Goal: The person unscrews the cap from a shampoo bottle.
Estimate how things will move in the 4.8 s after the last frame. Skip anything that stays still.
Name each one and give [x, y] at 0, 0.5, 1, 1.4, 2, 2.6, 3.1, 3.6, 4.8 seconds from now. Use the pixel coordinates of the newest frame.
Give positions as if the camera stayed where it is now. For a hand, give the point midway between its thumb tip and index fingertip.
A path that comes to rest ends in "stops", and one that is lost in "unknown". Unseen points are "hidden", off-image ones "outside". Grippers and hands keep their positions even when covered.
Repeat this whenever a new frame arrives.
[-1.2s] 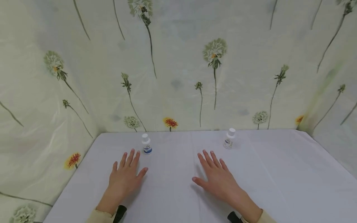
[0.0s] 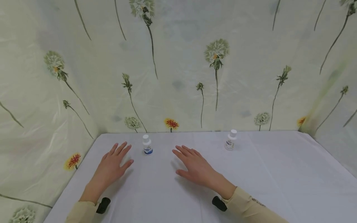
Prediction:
left hand: [140, 152] [140, 151] [142, 150] [142, 149] [145, 146] [149, 141] [152, 138] [154, 136] [155, 136]
right hand: [182, 159] [179, 155] [175, 150] [171, 147] [167, 145] [163, 143] [160, 143] [157, 143] [155, 144]

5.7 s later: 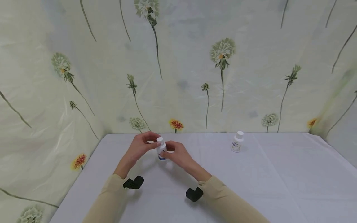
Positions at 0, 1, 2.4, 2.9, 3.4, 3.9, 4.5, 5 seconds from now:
small white bottle with blue label: [162, 151] [174, 156] [193, 168] [199, 175] [201, 176] [201, 179] stops
white screw cap: [160, 140] [172, 144] [193, 155] [197, 162] [200, 164] [198, 166] stops
left hand: [169, 139] [180, 143] [200, 153] [204, 160] [207, 161] [207, 163] [209, 167] [207, 167]
right hand: [168, 147] [180, 152] [198, 161] [203, 168] [205, 170] [205, 171] [204, 173] [203, 174]

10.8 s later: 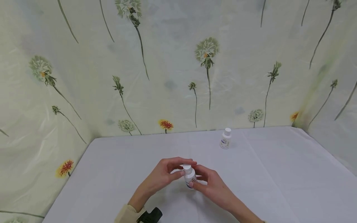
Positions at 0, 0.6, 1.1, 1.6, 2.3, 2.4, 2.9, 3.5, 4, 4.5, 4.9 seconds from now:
white screw cap: [187, 168] [186, 169] [187, 168] [187, 168] [185, 169] [185, 169] [184, 170] [185, 169] [186, 169] [183, 163] [181, 164]
left hand: [197, 165] [194, 167] [197, 165] [196, 166] [194, 168] [194, 168] [193, 169] [197, 169] [195, 167] [194, 161] [190, 162]

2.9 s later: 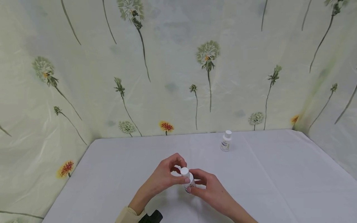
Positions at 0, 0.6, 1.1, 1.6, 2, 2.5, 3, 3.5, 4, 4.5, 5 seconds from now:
small white bottle with blue label: [189, 182] [190, 182] [190, 181] [189, 180] [192, 179] [193, 176] [194, 175] [195, 173] [193, 170] [187, 165] [180, 160]
white screw cap: [185, 172] [185, 171] [186, 170] [183, 165] [181, 166] [179, 166] [179, 166] [174, 166] [169, 164] [162, 162] [156, 159]
left hand: [194, 171] [198, 171] [196, 169] [194, 163] [190, 164] [188, 165] [189, 165] [183, 165] [178, 163] [170, 161] [165, 157]
right hand: [192, 176] [192, 175] [192, 175] [193, 176] [195, 175] [196, 172] [198, 171] [198, 170] [197, 166] [193, 161] [185, 156]

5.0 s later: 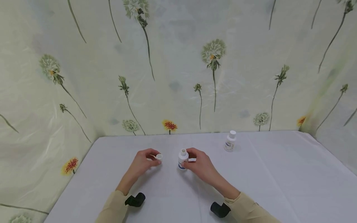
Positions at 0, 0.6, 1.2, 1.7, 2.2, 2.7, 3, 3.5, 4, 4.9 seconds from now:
small white bottle with blue label: [183, 160] [177, 155] [174, 152] stops
left hand: [168, 157] [165, 155] [163, 155] [164, 154] [161, 154] [164, 155] [168, 157] [177, 159] [184, 160] [202, 161]
right hand: [188, 156] [183, 151] [180, 149] [181, 150] [186, 151] [191, 153] [195, 156] [203, 158] [211, 159] [227, 158]

